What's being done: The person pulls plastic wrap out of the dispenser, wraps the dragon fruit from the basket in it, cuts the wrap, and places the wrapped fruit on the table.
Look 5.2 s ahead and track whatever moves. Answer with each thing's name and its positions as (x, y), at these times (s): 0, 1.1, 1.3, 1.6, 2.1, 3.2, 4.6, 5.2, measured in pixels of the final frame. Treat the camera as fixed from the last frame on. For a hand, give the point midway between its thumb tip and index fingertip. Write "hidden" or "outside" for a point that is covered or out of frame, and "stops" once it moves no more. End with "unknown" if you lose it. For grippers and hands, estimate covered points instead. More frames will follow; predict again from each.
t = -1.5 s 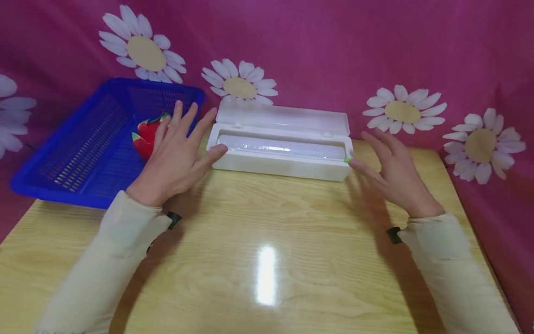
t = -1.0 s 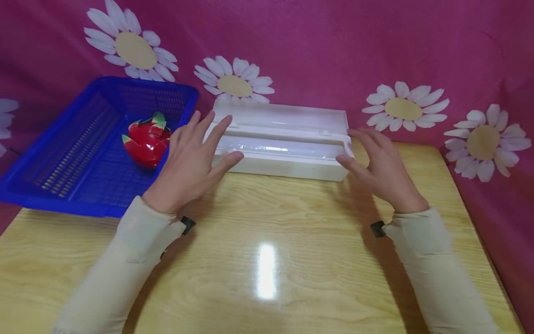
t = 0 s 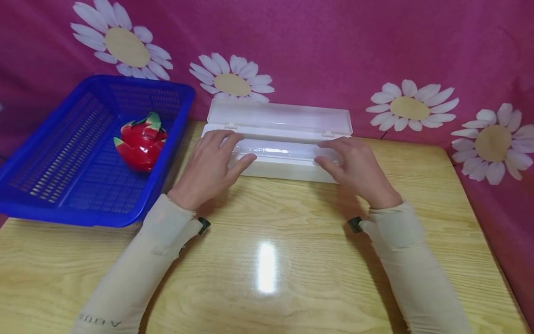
left hand: (253, 150) (249, 150) (249, 149) (247, 147) (247, 143) (245, 143) (250, 148) (251, 150)
right hand: (319, 154) (319, 152) (321, 153) (319, 151) (320, 149) (325, 149) (330, 140) (333, 134)

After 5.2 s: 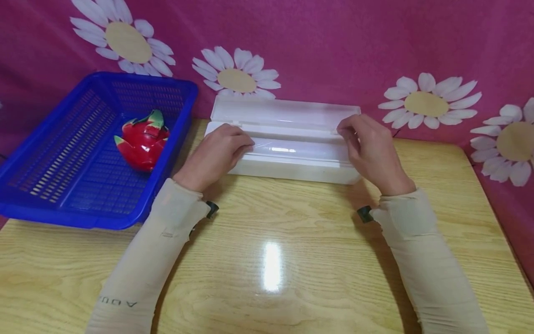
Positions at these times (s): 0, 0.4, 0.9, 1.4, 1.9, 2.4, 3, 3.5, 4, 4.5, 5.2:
left hand: (256, 149) (256, 146) (255, 142) (251, 143) (245, 144) (242, 144) (236, 139) (233, 134) (232, 128) (232, 125) (230, 121)
right hand: (343, 132) (344, 131) (346, 129) (347, 128) (348, 128) (351, 128) (351, 129) (354, 127) (356, 126) (359, 126) (360, 125)

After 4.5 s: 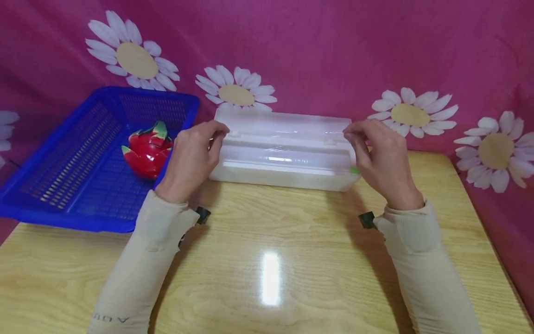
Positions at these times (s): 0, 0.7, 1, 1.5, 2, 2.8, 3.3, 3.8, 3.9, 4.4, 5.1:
left hand: (231, 135) (230, 131) (229, 130) (229, 130) (229, 127) (225, 125) (225, 124) (223, 123) (223, 123) (221, 122) (216, 119)
right hand: (348, 135) (349, 135) (349, 134) (351, 136) (355, 133) (360, 132) (363, 130) (370, 128) (371, 128) (374, 126) (382, 125)

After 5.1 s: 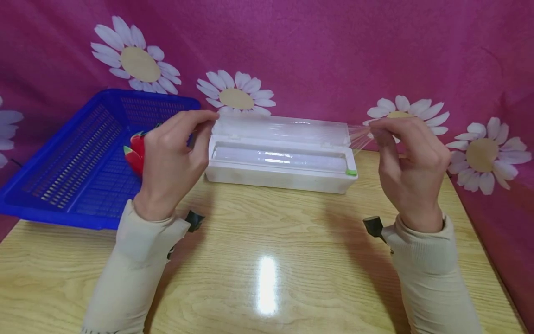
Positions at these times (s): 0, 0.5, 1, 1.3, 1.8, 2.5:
clear plastic wrap: (286, 141) (286, 140) (286, 138) (290, 133) (291, 125) (296, 120)
left hand: (219, 120) (216, 118) (214, 117) (215, 108) (208, 92) (202, 78)
right hand: (375, 127) (381, 124) (387, 122) (391, 113) (403, 96) (422, 84)

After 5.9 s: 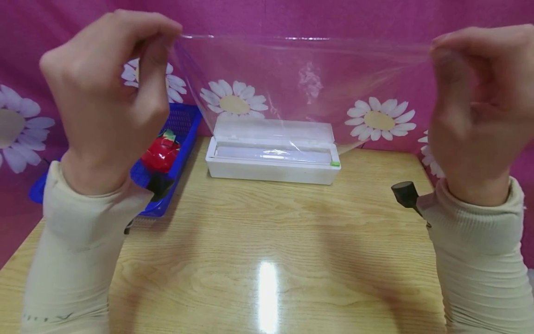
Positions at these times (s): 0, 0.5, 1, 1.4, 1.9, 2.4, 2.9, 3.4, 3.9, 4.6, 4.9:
clear plastic wrap: hidden (282, 124) (276, 150) (275, 169) (273, 187) (271, 204) (271, 214) (271, 226) (270, 232) stops

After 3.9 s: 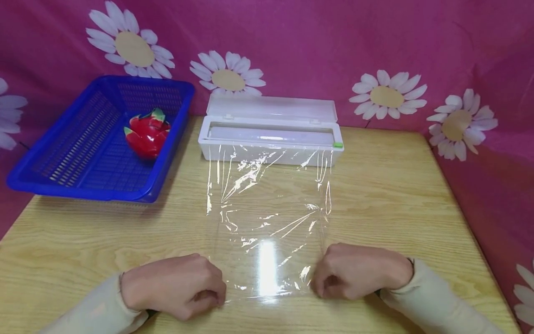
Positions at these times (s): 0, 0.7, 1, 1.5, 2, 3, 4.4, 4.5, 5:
left hand: (222, 296) (226, 282) (228, 269) (224, 236) (215, 213) (211, 196) (218, 200) (217, 198) (207, 187)
right hand: (326, 289) (314, 278) (314, 266) (308, 206) (307, 185) (308, 171) (295, 226) stops

